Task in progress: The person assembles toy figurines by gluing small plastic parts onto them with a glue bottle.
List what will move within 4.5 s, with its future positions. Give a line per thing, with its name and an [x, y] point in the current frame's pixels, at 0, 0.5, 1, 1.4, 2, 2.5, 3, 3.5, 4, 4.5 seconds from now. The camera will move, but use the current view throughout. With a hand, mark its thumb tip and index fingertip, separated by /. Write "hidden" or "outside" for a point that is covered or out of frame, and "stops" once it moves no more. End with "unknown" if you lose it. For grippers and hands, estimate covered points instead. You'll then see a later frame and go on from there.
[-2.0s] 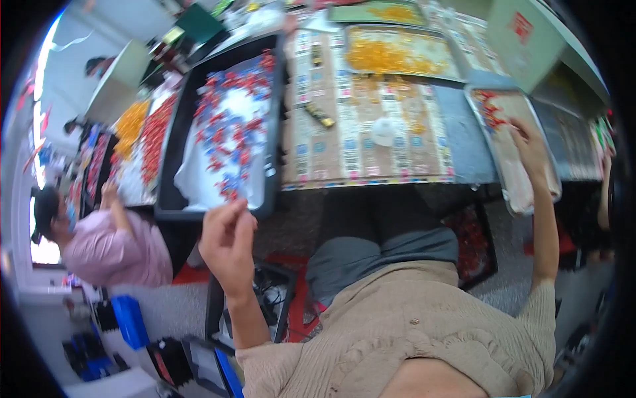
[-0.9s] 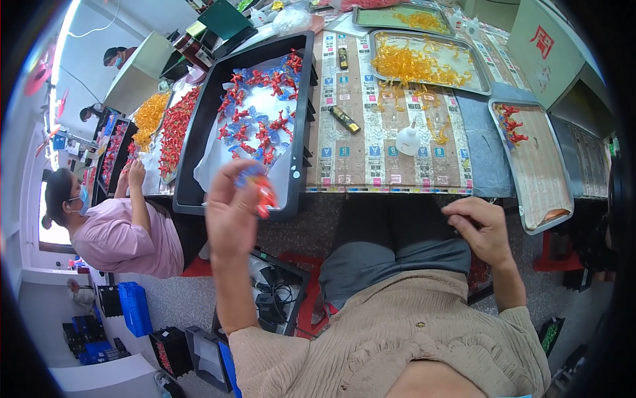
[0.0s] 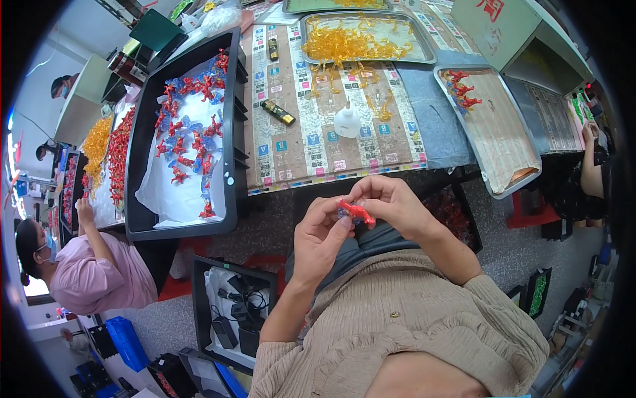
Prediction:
red figurine on blue base: [355, 214] [345, 207] [327, 211] [322, 214] [321, 207] [328, 209] [330, 210] [332, 210] [341, 212] [338, 215]
white glue bottle: [347, 121] [347, 121] [347, 121] [347, 121] [403, 192] [402, 217] stops
left hand: [347, 218]/[343, 196] [339, 217]/[342, 199] [339, 223]/[332, 199] [339, 231]/[326, 202] [333, 228]/[320, 201] [343, 230]/[331, 205] [344, 230]/[332, 205] [340, 230]/[330, 202] [347, 230]/[341, 206] [353, 228]/[338, 216]
right hand: [358, 201]/[351, 197] [358, 204]/[352, 201] [355, 214]/[348, 208] [359, 133]/[368, 109] [397, 203]/[406, 176] [391, 235]/[404, 203] [390, 235]/[402, 202] [394, 239]/[407, 206] [387, 239]/[400, 206] [389, 240]/[403, 208]

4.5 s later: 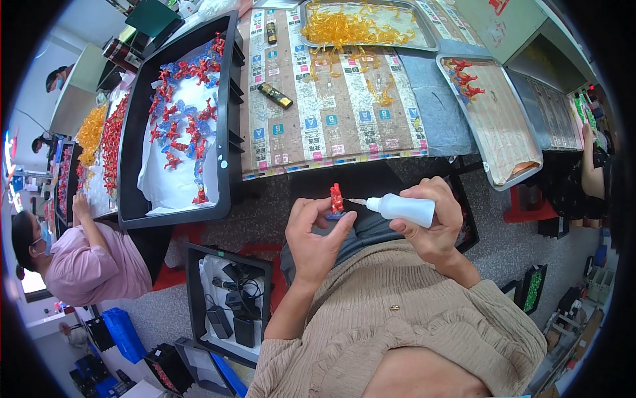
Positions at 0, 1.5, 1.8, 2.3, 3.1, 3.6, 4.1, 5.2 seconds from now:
red figurine on blue base: [336, 202] [320, 199] [322, 195] [328, 200] [337, 194] [349, 197] [354, 198] [363, 202]
white glue bottle: [404, 209] [331, 116] stops
translucent yellow plastic part: [385, 99] [385, 99] [385, 99] [381, 100] [376, 181] [360, 192] [358, 195] [354, 208]
left hand: [351, 215]/[336, 203] [320, 214]/[319, 199] [321, 211]/[320, 196] [327, 216]/[327, 200] [335, 212]/[334, 191] [349, 217]/[347, 195] [356, 218]/[352, 198] [366, 222]/[362, 199]
right hand: [389, 228]/[404, 195] [330, 128]/[336, 107] [353, 124]/[350, 100] [394, 91]/[388, 88] [380, 181]/[369, 176] [371, 208]/[366, 197] [375, 209]/[370, 196] [376, 212]/[377, 202]

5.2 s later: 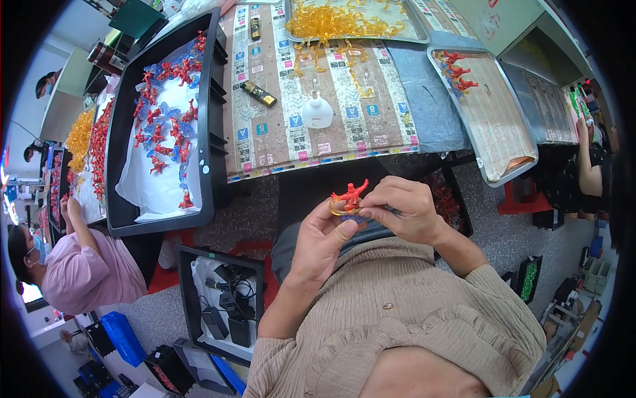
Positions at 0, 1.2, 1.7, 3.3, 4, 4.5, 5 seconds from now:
red figurine on blue base: [351, 202] [355, 201] [346, 198] [372, 178] [380, 183] stops
translucent yellow plastic part: [342, 209] [343, 209] [334, 200] [375, 187] [382, 191] [384, 191] [382, 196]
left hand: [355, 223]/[350, 198] [361, 219]/[358, 200] [352, 209]/[347, 198] [362, 190]/[365, 171] [368, 196]/[375, 177] [371, 195]/[379, 173] [376, 199]/[380, 175]
right hand: [365, 212]/[365, 202] [365, 213]/[368, 206] [361, 215]/[362, 205] [382, 179]/[360, 165] [396, 191]/[365, 181] [397, 187]/[366, 178] [395, 189]/[373, 183]

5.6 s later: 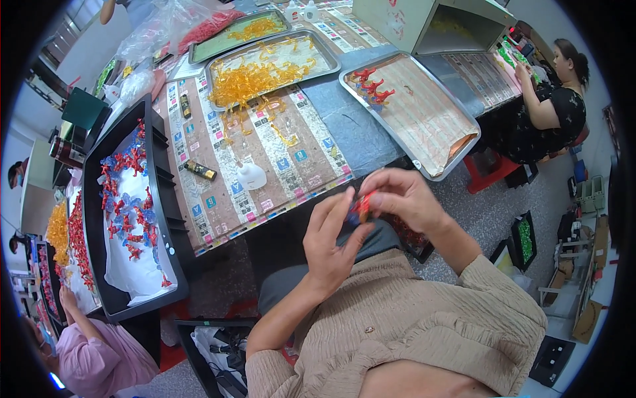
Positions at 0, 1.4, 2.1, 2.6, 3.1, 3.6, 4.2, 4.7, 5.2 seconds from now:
red figurine on blue base: [361, 209] [390, 106] stops
red figurine on blue base: [134, 253] [133, 254] [137, 289] [291, 265] [284, 250] [280, 239] [256, 241] [253, 244] [263, 239]
white glue bottle: [251, 176] [251, 176] [251, 176] [251, 176] [251, 176] [251, 176] [251, 176] [307, 199] [330, 219]
translucent yellow plastic part: [364, 212] [389, 109] stops
left hand: [368, 223]/[353, 190] [136, 258]/[135, 246] [145, 280]/[140, 272] [298, 275]/[282, 256] [293, 257]/[279, 242] [287, 249]/[276, 232] [274, 250]/[259, 234] [278, 252]/[257, 237] [289, 251]/[268, 234]
right hand: [374, 194]/[364, 187] [408, 153]/[400, 148] [345, 220]/[334, 210] [308, 267]/[287, 244] [299, 250]/[284, 237] [298, 249]/[282, 227] [265, 185]/[260, 150] [303, 215]/[298, 182] [326, 241]/[328, 206]

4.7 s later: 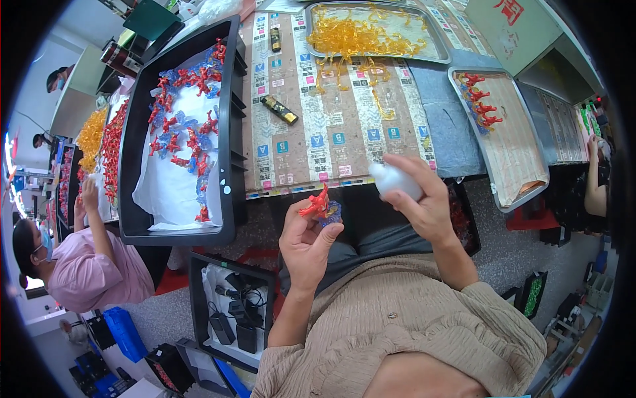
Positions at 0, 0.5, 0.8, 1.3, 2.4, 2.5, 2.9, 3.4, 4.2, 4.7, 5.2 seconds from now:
red figurine on blue base: [321, 208] [333, 207] [334, 208] [332, 208] [345, 210] [345, 210] [344, 213] [344, 213] [325, 218] [325, 218] [331, 222]
white glue bottle: [396, 183] [414, 212] [412, 213] [410, 213] [408, 220] [410, 220] [410, 220] [409, 221] [363, 151] [333, 134] [333, 134]
translucent yellow plastic part: [383, 112] [383, 112] [383, 112] [383, 112] [383, 112] [383, 112] [383, 112] [383, 112] [383, 112] [383, 112] [377, 98]
left hand: [342, 224]/[325, 201] [354, 226]/[338, 202] [354, 227]/[338, 202] [351, 228]/[336, 204] [360, 229]/[350, 211] [360, 228]/[349, 212] [357, 228]/[341, 211] [356, 228]/[341, 211] [341, 233]/[327, 216] [336, 233]/[326, 217] [342, 237]/[334, 220]
right hand: [384, 197]/[389, 161] [400, 232]/[414, 198] [399, 233]/[412, 199] [396, 233]/[410, 199] [392, 241]/[407, 207] [393, 238]/[408, 207] unknown

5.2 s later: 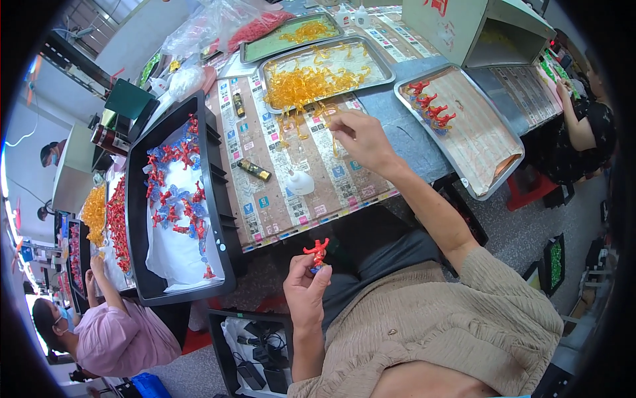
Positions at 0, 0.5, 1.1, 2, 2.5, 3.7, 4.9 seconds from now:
red figurine on blue base: [318, 257] [326, 246] [337, 246] [346, 251] [347, 251] [354, 256] [350, 240]
translucent yellow plastic part: [333, 136] [359, 172] [346, 241] [340, 258] [339, 259] [342, 265] [351, 247]
left hand: [330, 268]/[320, 255] [334, 261]/[327, 244] [349, 265]/[339, 245] [355, 270]/[349, 248] [356, 270]/[349, 249] [365, 276]/[357, 255] [357, 256]/[342, 235]
right hand: [338, 132]/[334, 127] [373, 170]/[368, 162] [360, 245]/[354, 240] [361, 258]/[361, 252] [363, 259]/[364, 254] [362, 263]/[367, 256] [355, 254]/[358, 248]

